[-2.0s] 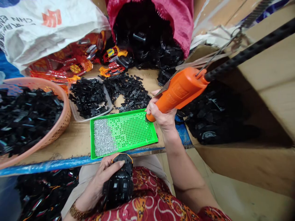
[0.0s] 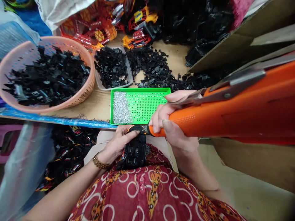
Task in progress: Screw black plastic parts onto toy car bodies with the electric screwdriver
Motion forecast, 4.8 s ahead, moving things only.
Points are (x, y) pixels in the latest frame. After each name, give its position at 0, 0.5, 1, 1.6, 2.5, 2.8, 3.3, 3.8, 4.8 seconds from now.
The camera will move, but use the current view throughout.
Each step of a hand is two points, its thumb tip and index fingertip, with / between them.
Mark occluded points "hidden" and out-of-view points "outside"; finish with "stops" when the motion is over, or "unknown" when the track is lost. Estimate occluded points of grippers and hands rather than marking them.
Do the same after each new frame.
orange electric screwdriver: (226, 110) (229, 109) (240, 93) (251, 76) (225, 78) (218, 82) (246, 77) (229, 104) (217, 118)
toy car with black underside: (135, 149) (135, 149) (136, 149) (140, 145) (139, 144) (139, 144) (138, 147) (138, 148) (138, 150)
left hand: (143, 133)/(139, 137) (144, 133)/(140, 138) (145, 135)/(142, 138) (145, 131)/(141, 130) (145, 128)/(148, 130) (145, 127)/(148, 129) (136, 133)/(137, 130) (138, 127)/(143, 132) (136, 135)/(142, 137)
right hand: (159, 121)/(166, 107) (151, 124)/(163, 106) unknown

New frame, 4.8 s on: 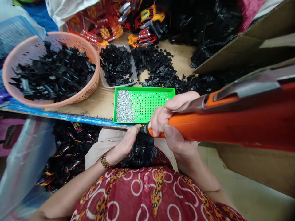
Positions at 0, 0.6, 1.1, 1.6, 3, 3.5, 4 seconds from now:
orange electric screwdriver: (226, 120) (252, 117) (242, 92) (289, 5) outside stops
toy car with black underside: (141, 149) (140, 146) (139, 146) (137, 140) (142, 143) (137, 140) (135, 141)
small black plastic part: hidden hidden hidden hidden (183, 113) (159, 125) (155, 125)
left hand: (140, 134)/(145, 136) (141, 130)/(143, 131) (135, 130)/(136, 124) (136, 120)/(146, 122) (143, 122)/(151, 124) (134, 119)/(141, 120) (131, 119)/(138, 119)

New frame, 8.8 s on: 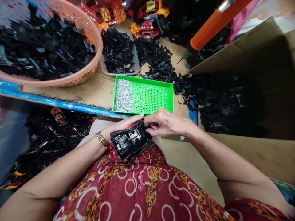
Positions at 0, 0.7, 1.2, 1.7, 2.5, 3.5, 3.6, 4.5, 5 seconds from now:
orange electric screwdriver: (217, 21) (217, 21) (217, 21) (217, 21) (217, 21) (217, 21) (217, 21) (247, 37) (228, 66)
toy car with black underside: (132, 141) (140, 139) (138, 138) (142, 143) (134, 140) (136, 137) (135, 136) (130, 137) (136, 132)
left hand: (147, 114)/(153, 123) (149, 113)/(153, 122) (140, 112)/(153, 129) (145, 119)/(152, 128) (137, 127)/(143, 122) (142, 125)/(143, 126) (142, 125)/(143, 126) (137, 124)/(139, 124) (142, 119)/(142, 118)
right hand: (150, 130)/(152, 130) (153, 123)/(155, 126) (152, 117)/(153, 110) (148, 132)/(154, 124) (141, 125)/(146, 123) (199, 57)/(222, 42) (199, 40)/(232, 13) (208, 41)/(207, 35) (192, 72)/(197, 68)

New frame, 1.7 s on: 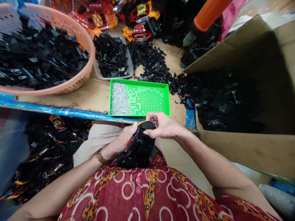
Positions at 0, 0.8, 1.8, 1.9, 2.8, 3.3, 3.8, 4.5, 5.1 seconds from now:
orange electric screwdriver: (212, 11) (212, 11) (212, 11) (212, 11) (226, 41) (215, 67) (214, 68) (211, 72) (214, 72)
toy car with black underside: (139, 145) (131, 143) (133, 140) (132, 139) (127, 141) (133, 135) (134, 135) (133, 139) (131, 142)
left hand: (141, 122)/(149, 130) (133, 130)/(140, 124) (138, 128)/(140, 128) (138, 127)/(140, 128) (134, 127)/(136, 126) (138, 121)/(138, 121) (140, 121)/(139, 121) (138, 125)/(138, 124) (137, 127)/(137, 125)
right hand: (144, 134)/(150, 126) (137, 128)/(142, 125) (190, 57)/(211, 42) (188, 41)/(218, 14) (193, 43)/(194, 36) (183, 73)/(188, 68) (183, 70)/(186, 70) (178, 78)/(187, 70) (183, 75)/(188, 71)

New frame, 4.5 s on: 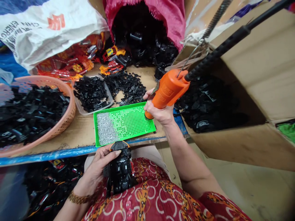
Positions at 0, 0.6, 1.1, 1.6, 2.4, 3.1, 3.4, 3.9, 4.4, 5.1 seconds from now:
orange electric screwdriver: (167, 92) (169, 92) (176, 87) (164, 120) (156, 126) (161, 147) (168, 134) (179, 87) (175, 87) (170, 87)
toy car with black underside: (120, 168) (119, 171) (120, 171) (122, 171) (124, 170) (125, 172) (124, 171) (127, 169) (121, 158) (122, 159)
left hand: (123, 151)/(125, 149) (122, 154)/(124, 151) (122, 153)/(124, 151) (125, 153)/(124, 153) (126, 153)/(125, 152) (127, 155)/(124, 158) (126, 154)/(125, 153) (132, 153)/(138, 153) (120, 138)/(128, 139) (122, 139)/(132, 141)
right hand: (143, 103)/(149, 95) (146, 100)/(151, 95) (149, 97)/(155, 91) (145, 130)/(148, 108) (132, 138)/(134, 123) (120, 161)/(134, 143) (150, 136)/(153, 118) (148, 101)/(155, 90) (151, 96)/(157, 90) (149, 95)/(156, 87)

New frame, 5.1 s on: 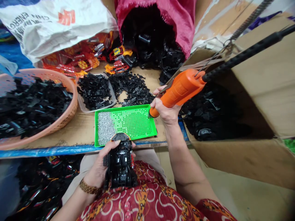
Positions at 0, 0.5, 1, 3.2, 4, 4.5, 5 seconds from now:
orange electric screwdriver: (177, 92) (178, 95) (173, 95) (179, 128) (183, 139) (182, 133) (198, 91)
toy car with black underside: (121, 162) (121, 162) (124, 164) (126, 171) (122, 171) (122, 168) (127, 167)
left hand: (123, 141)/(132, 143) (123, 141)/(131, 142) (124, 143)/(131, 143) (124, 139)/(125, 143) (121, 141)/(124, 134) (116, 141)/(128, 139) (126, 150)/(137, 143)
right hand: (154, 98)/(161, 91) (153, 101)/(158, 95) (149, 101)/(155, 96) (124, 145)/(132, 135) (139, 150)/(147, 132) (153, 144)/(163, 119) (160, 104)/(170, 91)

